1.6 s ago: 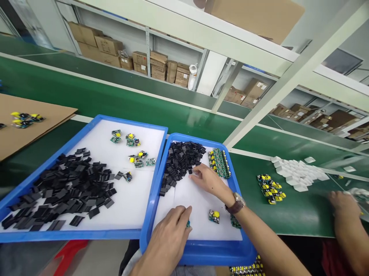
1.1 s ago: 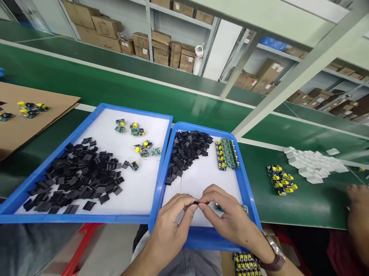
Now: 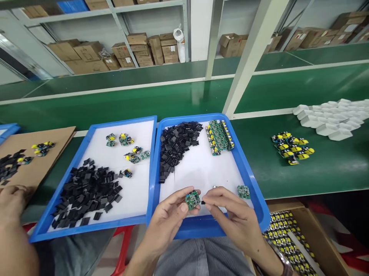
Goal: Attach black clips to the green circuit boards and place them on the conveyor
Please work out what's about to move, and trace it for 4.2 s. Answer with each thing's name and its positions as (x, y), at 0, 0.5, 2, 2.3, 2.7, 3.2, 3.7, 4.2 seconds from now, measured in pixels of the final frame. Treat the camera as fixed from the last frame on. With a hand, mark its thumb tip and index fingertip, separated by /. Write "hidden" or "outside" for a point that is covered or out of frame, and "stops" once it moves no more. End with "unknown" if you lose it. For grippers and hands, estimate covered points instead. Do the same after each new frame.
green circuit board with yellow part: (193, 200) (193, 202) (191, 201) (193, 205) (191, 204) (190, 207) stops
black plastic clip: (203, 202) (198, 201) (194, 200) (196, 204) (194, 204) (191, 206) stops
left hand: (187, 204)/(193, 189) (192, 212)/(194, 194) (195, 211)/(194, 195) (196, 213)/(196, 198) (192, 211)/(192, 196) (191, 215)/(191, 201) stops
right hand: (209, 208)/(202, 201) (203, 206)/(198, 200) (199, 202)/(196, 205) (198, 204)/(195, 205) (201, 219)/(195, 202) (196, 221)/(191, 211) (197, 221)/(192, 208) (191, 224)/(193, 216)

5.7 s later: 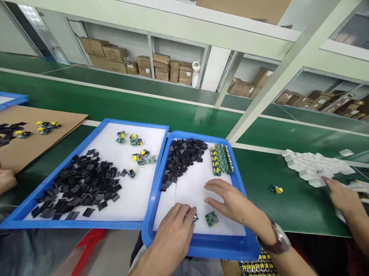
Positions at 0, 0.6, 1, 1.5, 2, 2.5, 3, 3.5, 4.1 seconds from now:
black plastic clip: hidden (199, 161) (199, 164) (199, 164) (200, 165) (198, 215) (224, 220) (209, 214) (205, 217)
left hand: (189, 222)/(198, 208) (190, 227)/(196, 212) (192, 226)/(197, 211) (191, 226)/(196, 210) (190, 222)/(193, 203) (190, 213)/(195, 218) (193, 219)/(198, 202) (192, 217)/(196, 201) (193, 224)/(198, 203)
right hand: (207, 200)/(203, 189) (203, 163)/(200, 161) (204, 167)/(201, 164) (202, 166)/(197, 161) (204, 166)/(198, 164) (199, 220)/(191, 210) (226, 224)/(224, 220) (212, 218)/(213, 213) (209, 221)/(208, 214)

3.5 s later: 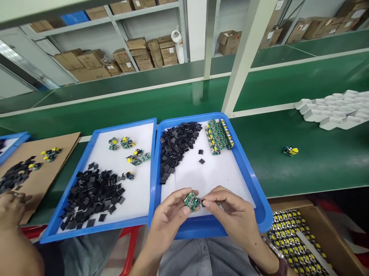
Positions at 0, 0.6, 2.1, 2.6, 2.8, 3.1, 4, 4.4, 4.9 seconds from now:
green circuit board with yellow part: (192, 201) (192, 206) (192, 205) (189, 207) (190, 209) (189, 207) (193, 208) (197, 210) (279, 160)
black plastic clip: (202, 202) (197, 206) (195, 205) (191, 207) (192, 208) (190, 206) (190, 206) (196, 208) hidden
left hand: (187, 207)/(190, 191) (189, 214)/(192, 192) (192, 213)/(191, 197) (190, 216)/(189, 197) (191, 218)/(190, 197) (190, 217)/(189, 197) (194, 216)/(193, 198) (197, 217)/(197, 199) (217, 206)/(217, 188)
right hand: (206, 205)/(204, 201) (204, 208)/(198, 204) (202, 214)/(196, 203) (200, 225)/(189, 206) (200, 224)/(189, 207) (199, 225)/(187, 206) (199, 219)/(192, 211) (199, 222)/(196, 209) (282, 157)/(293, 150)

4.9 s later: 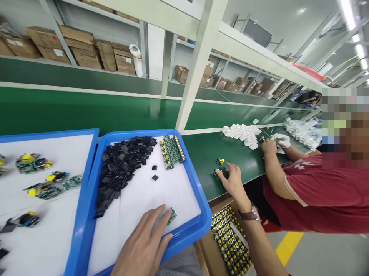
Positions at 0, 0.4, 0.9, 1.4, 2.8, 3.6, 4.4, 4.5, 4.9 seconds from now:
green circuit board with yellow part: (171, 216) (171, 216) (171, 216) (129, 243) (124, 241) (125, 240) (126, 237) (126, 238) (130, 239)
black plastic clip: (155, 177) (155, 177) (152, 184) (152, 188) (146, 241) (144, 237) stops
left hand: (169, 231)/(171, 209) (153, 231)/(158, 212) (150, 242)/(152, 220) (148, 238)/(154, 216) (143, 249)/(145, 225) (143, 250)/(146, 230) (142, 249)/(144, 232) (141, 249)/(143, 233) (143, 249)/(147, 233)
right hand: (218, 170)/(224, 164) (209, 163)/(210, 157) (157, 182)/(152, 184) (158, 186)/(154, 189) (154, 239)/(151, 237) (150, 236)/(147, 239) stops

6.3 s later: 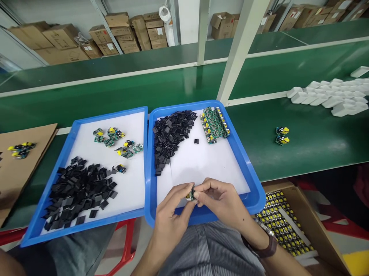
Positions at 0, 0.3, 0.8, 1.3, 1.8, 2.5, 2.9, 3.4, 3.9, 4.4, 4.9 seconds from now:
green circuit board with yellow part: (190, 195) (193, 197) (193, 202) (190, 202) (190, 198) (189, 206) (189, 210) (189, 207) (193, 212) (192, 207) (184, 201)
black plastic clip: (193, 192) (197, 196) (196, 200) (194, 201) (195, 197) (198, 201) (201, 205) (200, 202) (202, 203) (204, 203) (194, 199)
left hand: (192, 202)/(195, 187) (193, 204)/(195, 188) (191, 207)/(198, 198) (191, 209)/(194, 197) (192, 206)/(193, 191) (194, 211)/(194, 195) (194, 214)/(193, 199) (194, 210)/(195, 197) (195, 214)/(199, 203) (195, 210)/(198, 196) (193, 210)/(189, 192)
right hand: (195, 195)/(194, 195) (199, 196)/(198, 196) (195, 198)/(196, 198) (194, 201)/(195, 201) (197, 198)/(195, 194) (198, 200)/(198, 200) (201, 203)/(201, 203) (204, 202)/(200, 198) (202, 205)/(203, 205) (208, 203)/(204, 199) (200, 204)/(194, 193)

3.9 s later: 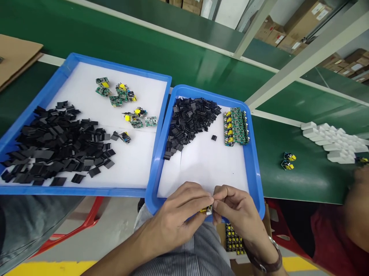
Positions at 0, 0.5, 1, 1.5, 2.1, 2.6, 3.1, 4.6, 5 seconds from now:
green circuit board with yellow part: (206, 209) (206, 204) (200, 196) (195, 194) (193, 192) (269, 163) (276, 150) (295, 165) (295, 165)
black plastic clip: (210, 201) (212, 202) (207, 196) (202, 193) (197, 190) hidden hidden hidden hidden
strip of joined green circuit boards: (228, 129) (228, 129) (228, 129) (228, 129) (228, 129) (228, 129) (228, 129) (202, 179) (201, 186)
left hand: (202, 211)/(217, 203) (203, 206)/(216, 195) (202, 206)/(206, 187) (198, 201)/(203, 186) (197, 199)/(204, 186) (204, 200)/(211, 183) (199, 198)/(207, 184) (201, 187)/(210, 166) (216, 178)/(212, 187)
right hand: (212, 203)/(213, 203) (215, 202)/(214, 198) (210, 201)/(211, 190) (201, 213)/(204, 193) (203, 212)/(203, 198) (280, 167)/(274, 166) (284, 151)/(287, 146) (224, 195)/(224, 172) (229, 181)/(237, 172)

